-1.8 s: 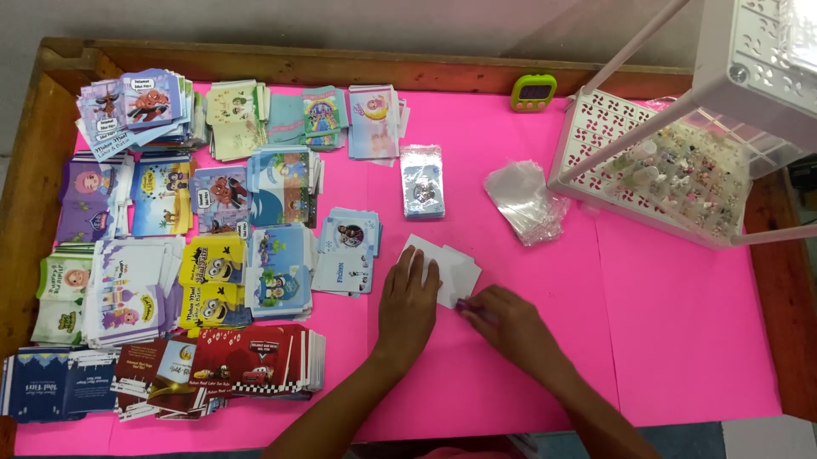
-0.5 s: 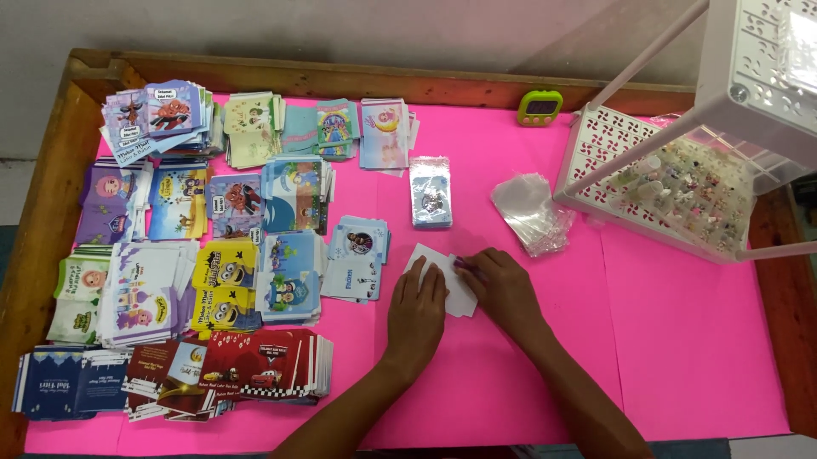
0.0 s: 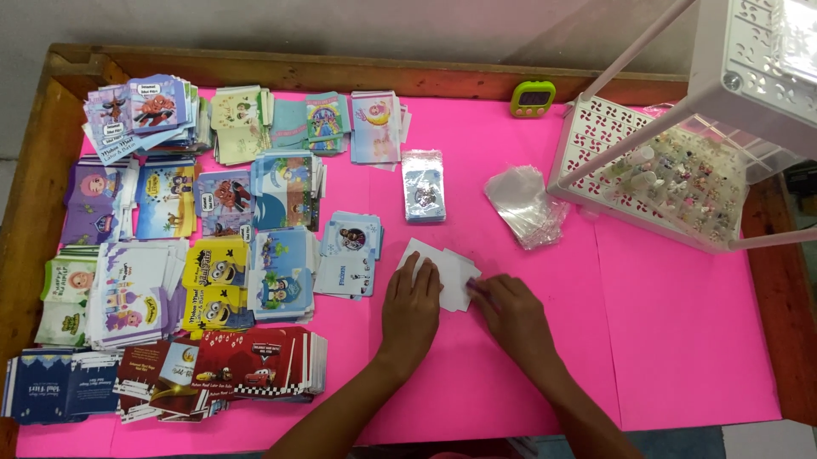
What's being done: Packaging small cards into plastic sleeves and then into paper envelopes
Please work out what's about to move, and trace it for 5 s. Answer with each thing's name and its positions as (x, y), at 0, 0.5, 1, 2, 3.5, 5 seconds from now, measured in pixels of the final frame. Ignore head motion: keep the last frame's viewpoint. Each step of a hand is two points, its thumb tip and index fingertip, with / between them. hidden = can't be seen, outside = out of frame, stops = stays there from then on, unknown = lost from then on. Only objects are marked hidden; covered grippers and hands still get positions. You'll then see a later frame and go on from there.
small purple glue tape roller: (475, 284) (476, 282) (462, 258) (472, 292) (452, 253) (462, 263)
right hand: (470, 295)/(474, 288) (468, 292)/(473, 285) (457, 266)/(462, 257) (469, 302)/(473, 294) (447, 262)/(451, 252) (458, 273)/(462, 263)

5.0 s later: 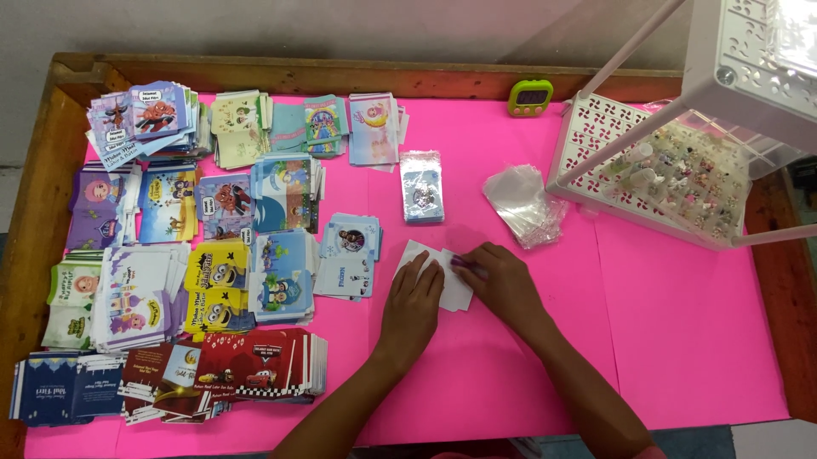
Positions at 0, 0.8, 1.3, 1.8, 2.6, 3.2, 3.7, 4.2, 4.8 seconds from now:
small purple glue tape roller: (461, 263) (463, 262) (474, 293) (476, 319) (572, 263) (566, 265) stops
left hand: (438, 287)/(441, 273) (436, 289)/(440, 274) (436, 289)/(440, 274) (437, 289)/(440, 273) (464, 300)/(458, 276) (462, 311)/(455, 304) (445, 307)/(440, 305) (440, 308)/(451, 303) (434, 313)/(448, 297)
right hand: (457, 272)/(461, 262) (460, 274)/(464, 263) (467, 303)/(471, 292) (468, 332)/(466, 316) (551, 266)/(578, 253) (527, 288)/(532, 282) (469, 302)/(467, 298) (464, 297)/(467, 287) (454, 313)/(463, 325)

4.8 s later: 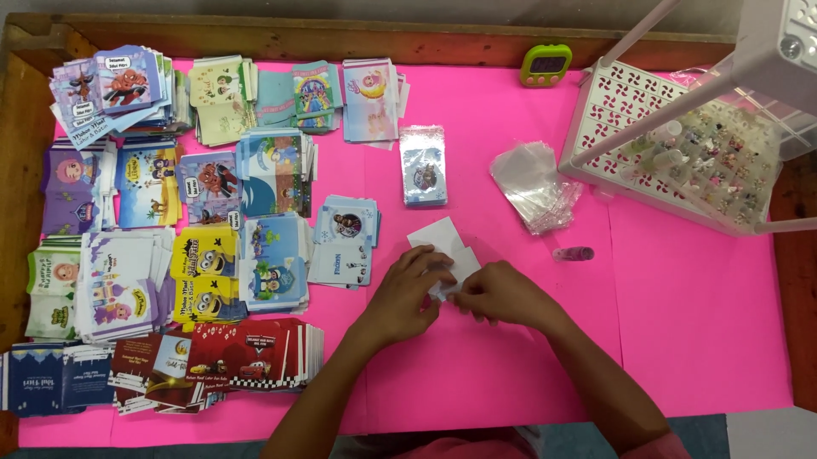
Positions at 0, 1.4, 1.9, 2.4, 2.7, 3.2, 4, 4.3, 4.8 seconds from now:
left hand: (436, 302)/(450, 285) (440, 292)/(453, 290) (440, 294)/(451, 293) (440, 292)/(446, 293) (439, 294)/(445, 294) (442, 289)/(451, 279) (442, 290)/(447, 265) (443, 291)/(447, 262) (459, 298)/(444, 265)
right hand: (457, 302)/(466, 315) (455, 306)/(464, 314) (492, 287)/(498, 298) (456, 304)/(465, 315) (484, 287)/(492, 301) (458, 306)/(466, 315) (458, 298)/(471, 309) (485, 288)/(496, 299) (474, 261)/(478, 234)

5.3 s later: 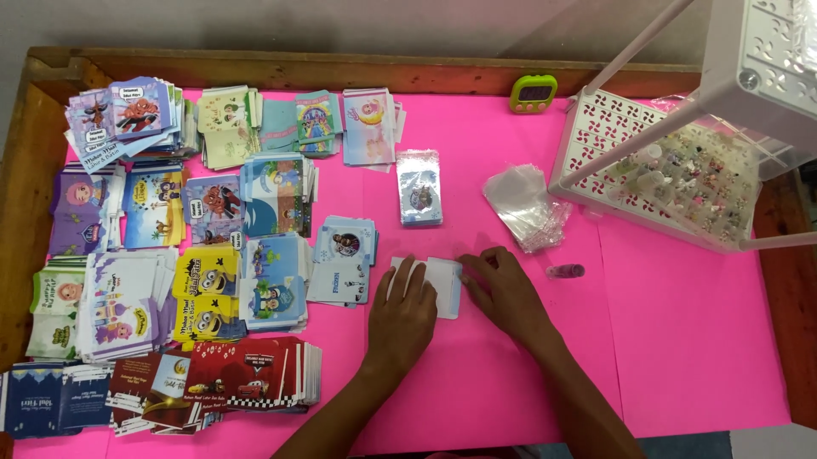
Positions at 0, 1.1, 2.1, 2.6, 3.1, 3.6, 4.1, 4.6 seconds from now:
light blue Frozen paper envelope, white inside: (428, 286) (428, 288) (424, 290) (424, 289) (428, 287) (444, 299) (439, 315) (439, 316)
left hand: (434, 297)/(428, 288) (443, 294)/(439, 271) (443, 297)/(439, 272) (442, 298)/(437, 276) (448, 297)/(445, 270) (452, 291)/(443, 264) (436, 286)/(435, 281) (430, 292)/(429, 293)
right hand: (465, 280)/(459, 260) (466, 285)/(461, 275) (453, 274)/(463, 287) (444, 268)/(454, 283) (472, 264)/(476, 270) (460, 279)/(461, 267) (446, 279)/(442, 275) (447, 276)/(444, 280)

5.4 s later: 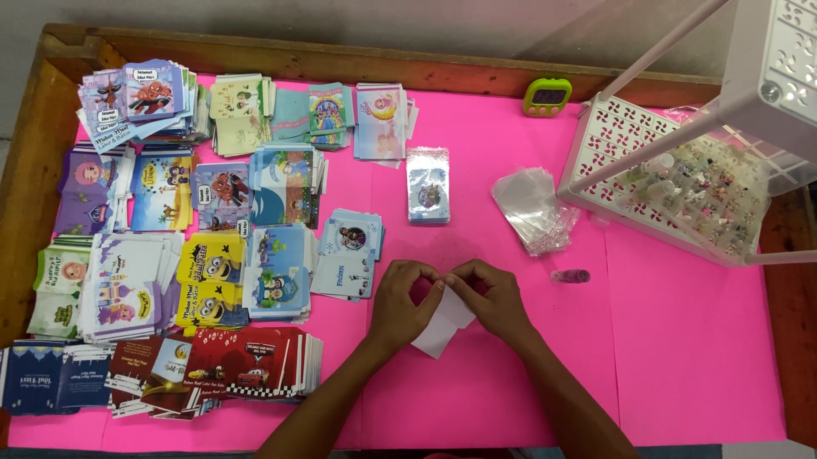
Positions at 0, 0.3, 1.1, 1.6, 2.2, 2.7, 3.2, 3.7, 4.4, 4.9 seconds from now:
light blue Frozen paper envelope, white inside: (440, 316) (453, 313) (449, 315) (462, 305) (448, 310) (442, 316) (424, 293) (444, 283) (440, 258) (457, 254)
left hand: (438, 284)/(437, 284) (444, 288)/(442, 289) (443, 285)/(445, 286) (443, 295)/(439, 295) (439, 280)/(439, 283) (436, 277)/(437, 280) (400, 260)/(404, 265) (432, 261)/(440, 267) (417, 266)/(426, 249) (442, 270)/(444, 262)
right hand: (450, 277)/(448, 280) (458, 271)/(455, 275) (454, 277)/(451, 282) (471, 264)/(467, 271) (459, 274)/(451, 274) (456, 286)/(454, 289) (487, 268)/(485, 270) (465, 264)/(463, 258) (457, 278)/(455, 268) (461, 265)/(471, 254)

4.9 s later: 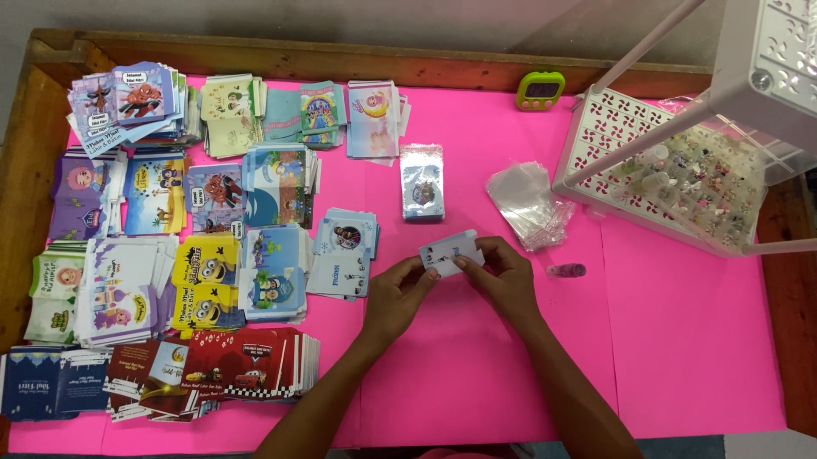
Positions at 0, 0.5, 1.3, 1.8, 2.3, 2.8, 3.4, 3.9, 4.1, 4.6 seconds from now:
light blue Frozen paper envelope, white inside: (451, 252) (449, 249) (451, 252) (441, 242) (438, 289) (426, 288) (440, 266) (434, 302) (439, 309) (417, 286)
left hand: (435, 269)/(438, 260) (435, 272)/(430, 259) (433, 272)/(429, 253) (430, 269)/(426, 252) (443, 277)/(436, 262) (412, 261)/(416, 269) (465, 316)/(456, 290) (431, 273)/(429, 267) (439, 280)/(437, 280) (395, 261)/(398, 264)
right hand: (454, 263)/(464, 252) (455, 267)/(483, 224) (452, 276)/(477, 228) (458, 265)/(469, 242) (446, 272)/(439, 274) (452, 280)/(451, 286) (456, 264)/(445, 282) (444, 284)/(435, 295) (445, 285)/(444, 301) (448, 291)/(454, 309)

